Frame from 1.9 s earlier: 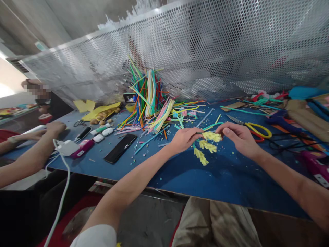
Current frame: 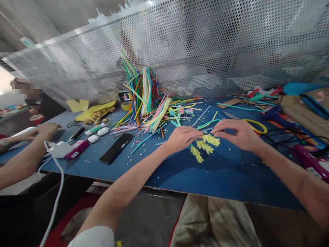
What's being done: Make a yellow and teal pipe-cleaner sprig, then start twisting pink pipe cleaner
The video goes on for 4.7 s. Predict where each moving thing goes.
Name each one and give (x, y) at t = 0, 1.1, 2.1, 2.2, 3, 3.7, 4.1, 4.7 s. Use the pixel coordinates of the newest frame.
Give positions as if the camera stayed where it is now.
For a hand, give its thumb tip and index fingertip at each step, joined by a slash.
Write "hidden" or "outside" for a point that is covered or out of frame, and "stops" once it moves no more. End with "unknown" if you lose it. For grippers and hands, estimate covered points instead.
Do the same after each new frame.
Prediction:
yellow and teal pipe-cleaner sprig: (203, 145) (201, 155) (202, 153) (201, 151) (201, 152) (201, 148) stops
left hand: (200, 138)/(202, 135) (203, 147)/(205, 145) (202, 145)/(206, 143) (202, 145)/(205, 142) (202, 145)/(205, 143) (201, 141)/(203, 138) stops
right hand: (216, 135)/(213, 135) (212, 144)/(208, 147) (213, 143)/(209, 144) (213, 142)/(209, 143) (214, 144)/(209, 145) (217, 137)/(211, 137) (216, 143)/(210, 139) (216, 139)/(211, 138)

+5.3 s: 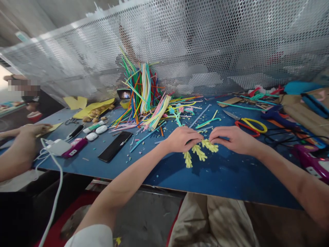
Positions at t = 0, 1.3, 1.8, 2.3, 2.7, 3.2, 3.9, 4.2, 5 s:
yellow and teal pipe-cleaner sprig: (198, 150) (196, 145) (197, 147) (197, 148) (197, 145) (198, 138) (196, 141) (195, 145) (201, 135)
left hand: (200, 141)/(202, 141) (197, 136)/(199, 134) (199, 138)/(200, 137) (199, 138)/(200, 138) (198, 136)/(199, 135) (194, 131)/(197, 129) (195, 133)/(197, 131) (197, 136)/(199, 135) (195, 130)/(197, 127)
right hand: (213, 143)/(209, 144) (214, 143)/(210, 139) (213, 141)/(210, 143) (212, 144)/(209, 144) (212, 138)/(209, 137) (216, 136)/(213, 133) (220, 136)/(212, 135) (221, 137)/(215, 136) (218, 126)/(218, 123)

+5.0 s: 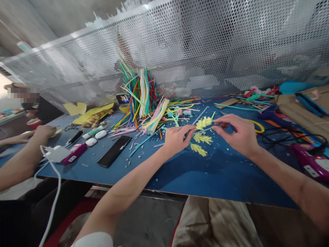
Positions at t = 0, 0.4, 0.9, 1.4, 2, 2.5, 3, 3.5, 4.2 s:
yellow and teal pipe-cleaner sprig: (199, 137) (201, 138) (202, 138) (203, 139) (204, 142) (204, 141) (203, 143) (200, 144) (199, 146)
left hand: (194, 132)/(195, 129) (196, 134)/(199, 129) (196, 133)/(197, 130) (197, 133)/(196, 131) (198, 133)/(197, 131) (197, 133)/(198, 130) (197, 134)/(198, 132) (198, 135)/(200, 137) (200, 137)/(200, 137)
right hand: (215, 128)/(215, 125) (216, 126)/(216, 126) (214, 127)/(215, 127) (214, 128)/(213, 128) (214, 128)/(214, 129) (216, 128)/(215, 127) (216, 131)/(214, 131) (218, 130)/(214, 129) (218, 134)/(215, 134)

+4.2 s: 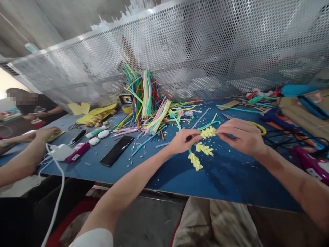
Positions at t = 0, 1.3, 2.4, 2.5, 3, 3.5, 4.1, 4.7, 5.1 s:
yellow and teal pipe-cleaner sprig: (201, 147) (197, 147) (198, 148) (199, 145) (201, 138) (203, 136) (204, 134) (203, 129) (201, 127)
left hand: (202, 138)/(202, 138) (199, 138)/(202, 138) (200, 139)/(202, 138) (199, 136)/(199, 133) (198, 131)/(198, 129) (199, 137)/(198, 139) (200, 136)/(194, 139) (199, 131)/(197, 136) (199, 131)/(199, 133)
right hand: (220, 135)/(216, 135) (219, 137)/(213, 140) (220, 132)/(216, 132) (222, 128)/(218, 127) (213, 138)/(209, 138) (215, 138)/(210, 136) (212, 134)/(212, 134) (213, 132)/(212, 127) (213, 131)/(213, 126)

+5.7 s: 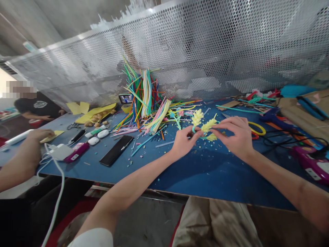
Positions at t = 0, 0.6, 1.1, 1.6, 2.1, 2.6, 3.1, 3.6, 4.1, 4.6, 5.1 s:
yellow and teal pipe-cleaner sprig: (204, 128) (204, 127) (203, 128) (203, 129) (203, 129) (203, 128) (203, 128) (204, 127) (203, 127) (205, 134) (206, 145)
left hand: (203, 132)/(201, 135) (203, 134)/(199, 135) (204, 135)/(200, 138) (206, 136)/(203, 139) (207, 136)/(203, 139) (207, 136)/(201, 139) (206, 136)/(201, 139) (202, 133)/(196, 136) (202, 133)/(195, 136) (199, 135)/(199, 134) (199, 140)/(203, 138)
right hand: (214, 131)/(214, 129) (213, 130)/(216, 132) (212, 132)/(214, 132) (213, 131)/(214, 132) (212, 131)/(214, 130) (214, 130)/(215, 131) (213, 130)/(215, 131) (216, 128)/(216, 127) (217, 127)/(216, 129) (219, 131)/(212, 128) (214, 141)/(210, 141)

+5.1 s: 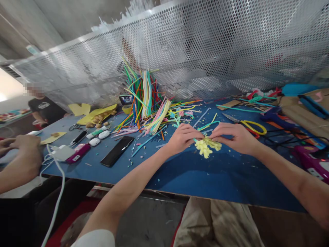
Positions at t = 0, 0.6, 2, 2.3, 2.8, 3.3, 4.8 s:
yellow and teal pipe-cleaner sprig: (206, 145) (207, 146) (206, 138) (203, 127) (205, 128) (207, 129) (204, 126)
left hand: (198, 140)/(203, 138) (201, 143)/(205, 144) (200, 139)/(199, 140) (200, 132)/(193, 134) (203, 134)/(197, 136) (202, 135)/(200, 132) (202, 132)/(197, 132)
right hand: (214, 141)/(210, 141) (214, 143)/(211, 143) (216, 138)/(210, 136) (219, 130)/(214, 124) (212, 134)/(210, 130) (209, 134)/(211, 134) (216, 127)/(215, 125)

